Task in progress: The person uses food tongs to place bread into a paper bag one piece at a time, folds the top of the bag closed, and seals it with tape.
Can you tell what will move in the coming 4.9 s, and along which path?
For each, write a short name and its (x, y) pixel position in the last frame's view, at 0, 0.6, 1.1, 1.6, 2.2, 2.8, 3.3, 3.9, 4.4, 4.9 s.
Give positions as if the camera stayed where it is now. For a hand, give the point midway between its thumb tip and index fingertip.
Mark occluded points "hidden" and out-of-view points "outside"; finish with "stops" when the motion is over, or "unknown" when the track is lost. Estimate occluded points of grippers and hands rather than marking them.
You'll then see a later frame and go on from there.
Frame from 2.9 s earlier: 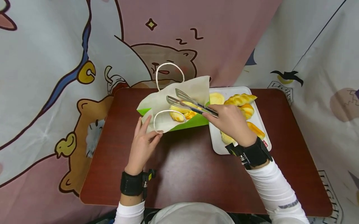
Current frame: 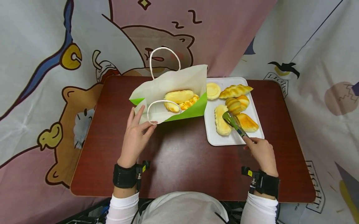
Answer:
metal food tongs: (237, 126) (227, 128) (227, 128) (228, 129) (243, 120) (251, 105) (221, 87) (196, 93) (192, 97) (188, 98)
pale ridged oblong bread: (222, 120) (218, 120) (218, 120) (219, 120) (232, 106) (237, 78) (199, 73) (177, 87) (175, 93) (174, 95)
right hand: (245, 141) (236, 142) (236, 142) (239, 144) (255, 136) (264, 116) (242, 100) (213, 97) (208, 101) (203, 102)

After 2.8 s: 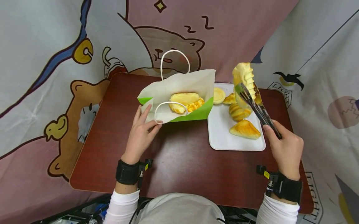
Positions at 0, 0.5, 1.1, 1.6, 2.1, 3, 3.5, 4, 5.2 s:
metal food tongs: (257, 111) (230, 92) (207, 96) (201, 99) (197, 100) (193, 101) (201, 99) (219, 93) (270, 127)
pale ridged oblong bread: (245, 84) (209, 77) (186, 88) (184, 95) (182, 97) (182, 101) (184, 98) stops
right hand: (270, 123) (251, 106) (223, 101) (217, 104) (212, 105) (210, 107) (218, 109) (235, 106) (280, 141)

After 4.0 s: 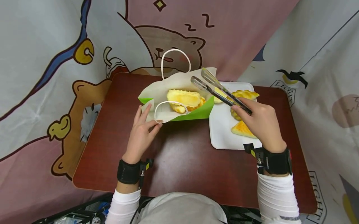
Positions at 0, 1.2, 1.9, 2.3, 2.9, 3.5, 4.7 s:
metal food tongs: (220, 91) (272, 126) (272, 144) (269, 147) (264, 139) (266, 139) (291, 110)
triangular orange pastry: (242, 129) (242, 129) (242, 129) (242, 129) (253, 122) (251, 124) (265, 90)
right hand: (236, 104) (283, 140) (281, 161) (278, 161) (272, 155) (274, 156) (298, 131)

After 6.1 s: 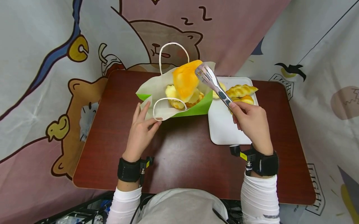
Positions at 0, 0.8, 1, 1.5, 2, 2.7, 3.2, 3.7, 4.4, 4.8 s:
metal food tongs: (215, 86) (201, 93) (200, 93) (197, 91) (204, 88) (235, 89) (249, 104) (253, 118) (252, 125) (249, 123)
triangular orange pastry: (186, 80) (175, 92) (175, 93) stops
right hand: (230, 107) (216, 108) (214, 107) (211, 104) (217, 101) (244, 111) (257, 125) (260, 138) (258, 142) (255, 139)

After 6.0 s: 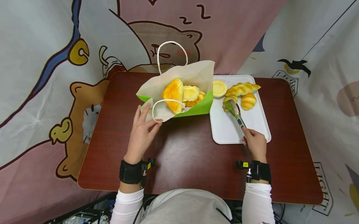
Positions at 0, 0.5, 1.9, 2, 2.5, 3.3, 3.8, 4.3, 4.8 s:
metal food tongs: (237, 114) (244, 119) (232, 91) (225, 90) (197, 98) (177, 101) (187, 96) (193, 94) (196, 97)
round yellow striped bun: (231, 103) (236, 106) (218, 66) (211, 66) (175, 82) (159, 93) stops
right hand: (244, 130) (251, 136) (244, 114) (239, 114) (217, 113) (197, 112) (203, 107) (209, 106) (213, 111)

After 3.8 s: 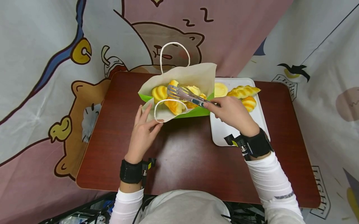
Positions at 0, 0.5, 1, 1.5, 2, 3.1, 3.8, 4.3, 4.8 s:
metal food tongs: (190, 97) (195, 95) (198, 97) (214, 100) (237, 106) (257, 120) (254, 120) (252, 119) (254, 121)
right hand: (205, 108) (211, 107) (214, 112) (228, 121) (245, 128) (260, 136) (257, 132) (254, 131) (256, 134)

